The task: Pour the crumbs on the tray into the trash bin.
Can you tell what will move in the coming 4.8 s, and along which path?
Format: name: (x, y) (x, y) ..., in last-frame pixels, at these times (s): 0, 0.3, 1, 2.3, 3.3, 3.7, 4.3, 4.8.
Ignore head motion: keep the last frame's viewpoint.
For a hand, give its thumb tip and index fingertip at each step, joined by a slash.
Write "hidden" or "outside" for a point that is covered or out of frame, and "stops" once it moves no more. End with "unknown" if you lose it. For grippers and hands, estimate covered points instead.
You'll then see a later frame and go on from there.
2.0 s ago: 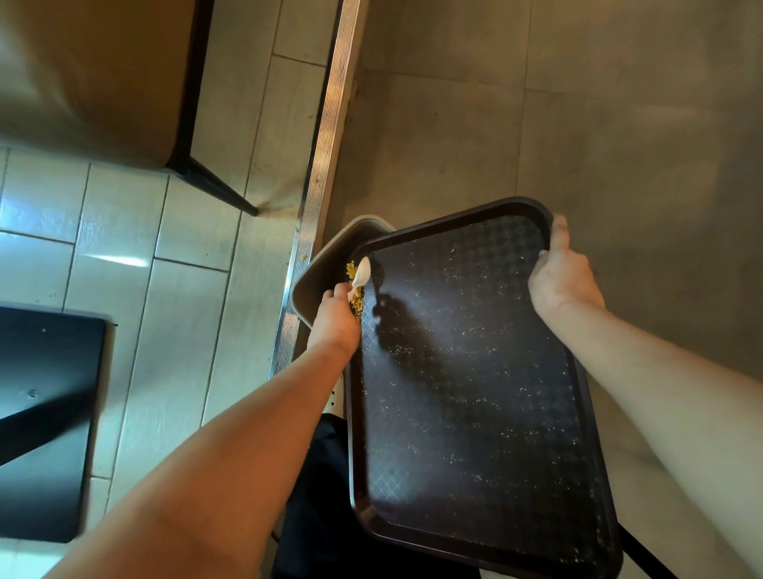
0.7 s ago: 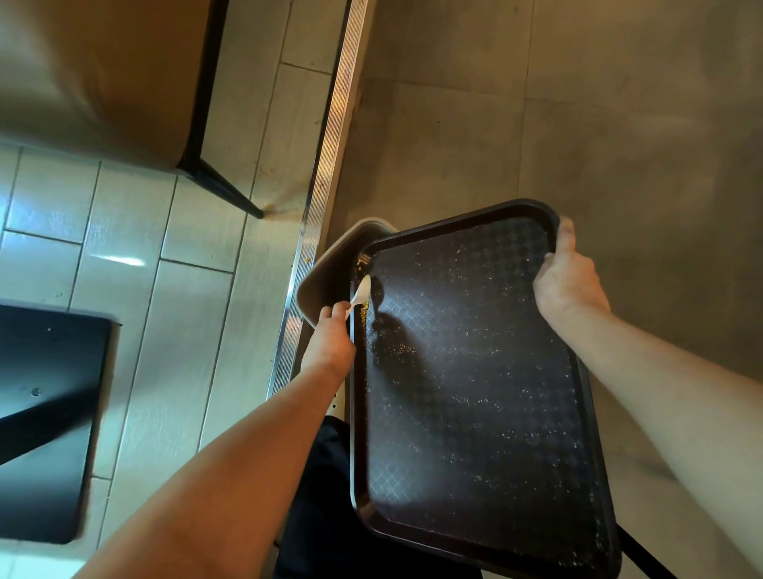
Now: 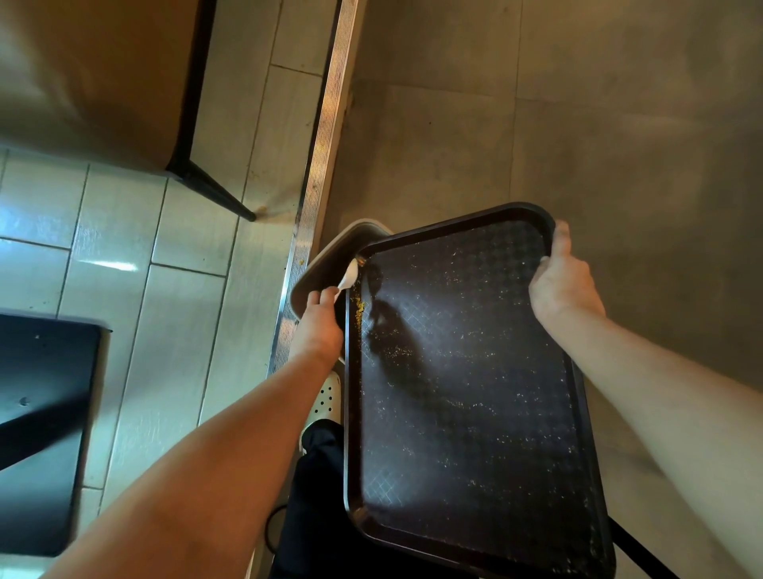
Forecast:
white plastic spoon: (348, 278) (343, 285) (354, 290) (363, 312) (367, 299) (361, 290) (363, 286) (355, 298)
yellow food crumbs: (359, 307) (360, 310) (361, 311) (360, 286) hidden hidden hidden hidden
left hand: (332, 322)/(337, 286) (328, 328)/(329, 292) (335, 330)/(340, 294) (347, 363)/(351, 323) (357, 351)/(361, 312) (351, 340)/(355, 303) (360, 330)/(357, 296) (351, 344)/(351, 310)
right hand: (548, 260)/(564, 215) (550, 265)/(566, 217) (545, 262)/(561, 218) (550, 255)/(564, 208) (559, 255)/(572, 199) (554, 259)/(567, 199) (556, 259)/(566, 195) (555, 254)/(565, 190)

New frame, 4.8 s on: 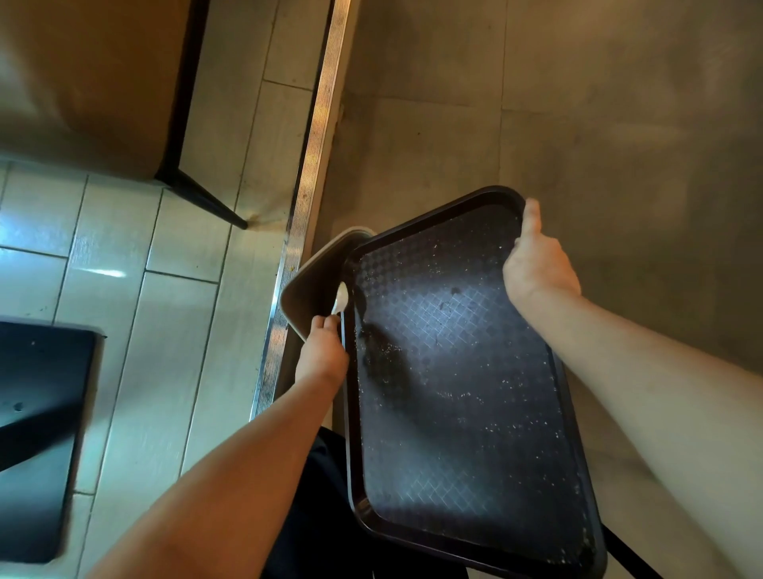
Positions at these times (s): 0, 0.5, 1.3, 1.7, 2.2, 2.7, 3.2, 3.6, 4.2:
white plastic spoon: (340, 301) (341, 308) (336, 337) (340, 337) (337, 305) (345, 288) (353, 325) (331, 314) (326, 315)
left hand: (335, 346)/(337, 313) (335, 358)/(337, 322) (325, 391)/(329, 350) (329, 389)/(334, 350) (337, 355)/(339, 321) (337, 341)/(343, 304) (334, 374)/(347, 339) (320, 363)/(329, 326) (324, 353)/(326, 322)
right hand: (528, 254)/(535, 193) (527, 252)/(536, 190) (521, 247)/(529, 181) (522, 244)/(528, 179) (525, 243)/(533, 179) (530, 249)/(536, 184) (534, 255)/(543, 190) (534, 260)/(544, 195) (534, 259)/(546, 199)

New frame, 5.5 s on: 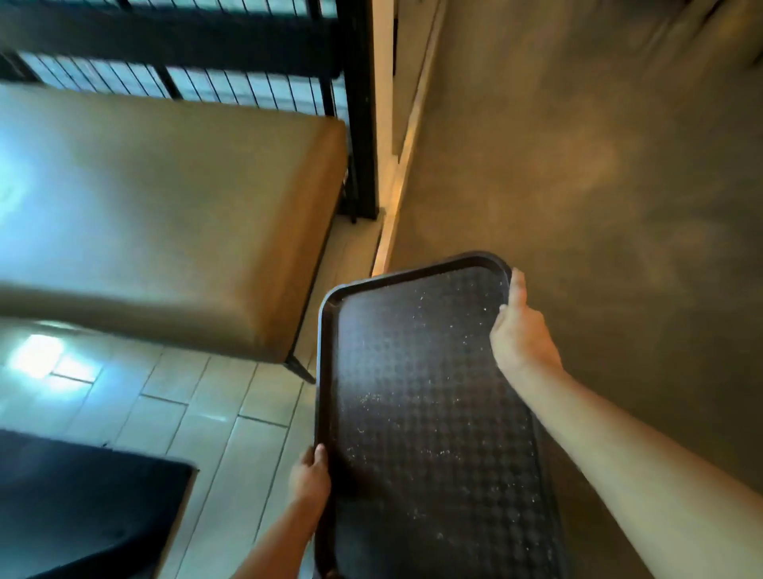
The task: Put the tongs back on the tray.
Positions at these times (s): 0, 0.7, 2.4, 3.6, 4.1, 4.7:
dark brown plastic tray: (429, 430) (285, 165) hidden outside hidden hidden
left hand: (319, 449)/(329, 450) (60, 293)/(120, 316) unknown

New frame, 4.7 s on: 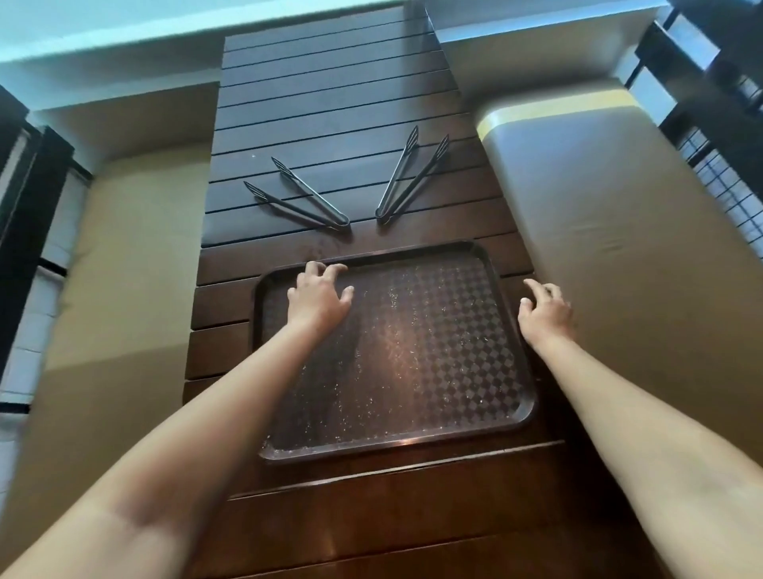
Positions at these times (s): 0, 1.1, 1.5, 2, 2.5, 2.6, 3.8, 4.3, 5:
metal tongs: (405, 181) (410, 176) (424, 237) (418, 303) (411, 323) (414, 317) (432, 331) stops
metal tongs: (300, 201) (300, 201) (300, 201) (300, 201) (300, 201) (300, 201) (300, 201) (300, 201) (279, 192)
left hand: (351, 281)/(342, 261) (398, 207)/(383, 180) (385, 273)/(386, 237) (375, 317)/(394, 278) (401, 308)/(369, 257) (413, 323)/(374, 274) (364, 278)/(352, 266) (304, 226)/(314, 190) (281, 192)/(299, 164)
right hand: (526, 300)/(528, 282) (524, 296)/(527, 274) (536, 276)/(544, 261) (463, 298)/(439, 280) (465, 340)/(446, 333) (469, 340)/(451, 333) (523, 282)/(527, 270) (488, 265)/(496, 245) (485, 259)/(494, 242)

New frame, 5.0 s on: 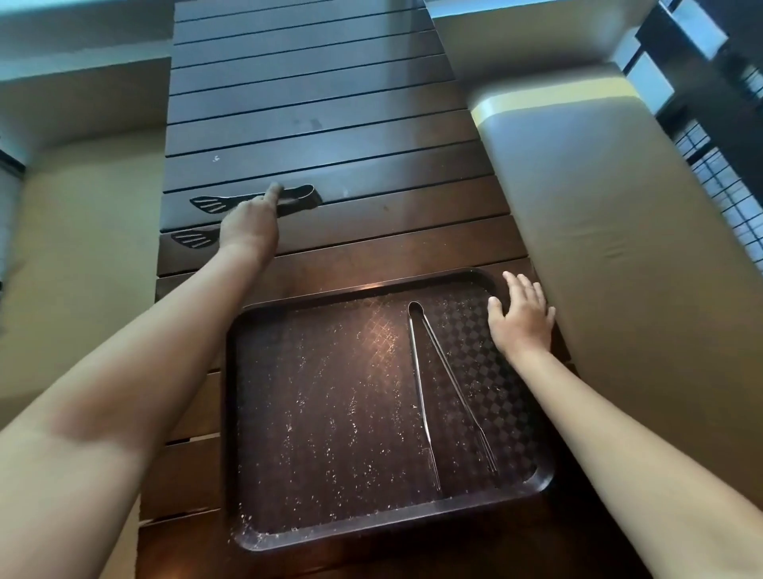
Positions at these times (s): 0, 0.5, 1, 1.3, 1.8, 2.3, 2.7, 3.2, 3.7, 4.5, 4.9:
metal tongs: (248, 212) (318, 310) (329, 371) (324, 405) (329, 407) (335, 398) (337, 394) (343, 400) stops
left hand: (251, 218)/(272, 180) (343, 303)/(300, 281) (318, 398)/(299, 357) (294, 446)/(300, 405) (317, 440)/(293, 402) (302, 466)/(301, 415) (309, 461)/(305, 412) (316, 468)/(311, 418) stops
right hand: (494, 294)/(503, 272) (288, 428)/(311, 365) (353, 444)/(339, 419) (350, 457)/(346, 440) (427, 417)/(427, 387) (480, 450)/(474, 410) (480, 443)/(473, 407) stops

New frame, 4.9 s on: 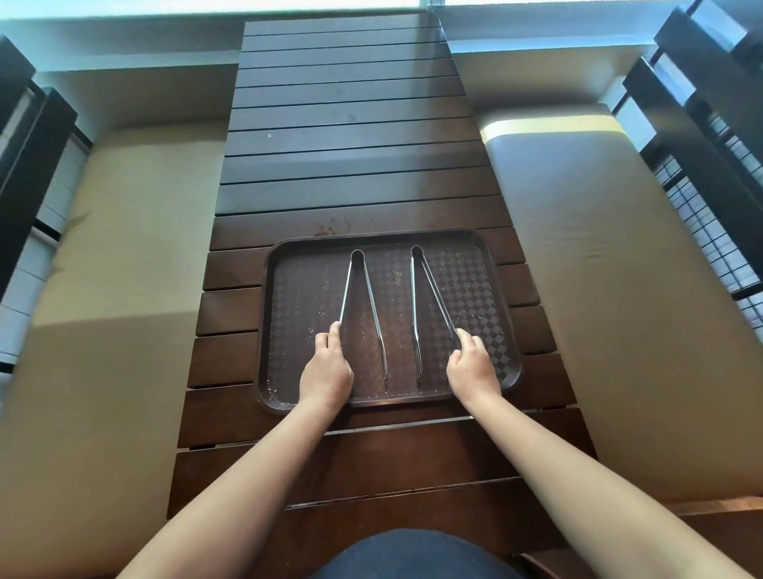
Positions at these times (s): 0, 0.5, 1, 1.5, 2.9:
left hand: (333, 359)/(332, 323) (332, 360)/(332, 324) (333, 360)/(333, 324) (333, 360)/(332, 323) (264, 370)/(255, 344)
right hand: (460, 349)/(456, 329) (460, 348)/(457, 330) (460, 349)/(457, 330) (461, 348)/(457, 329) (515, 354)/(522, 339)

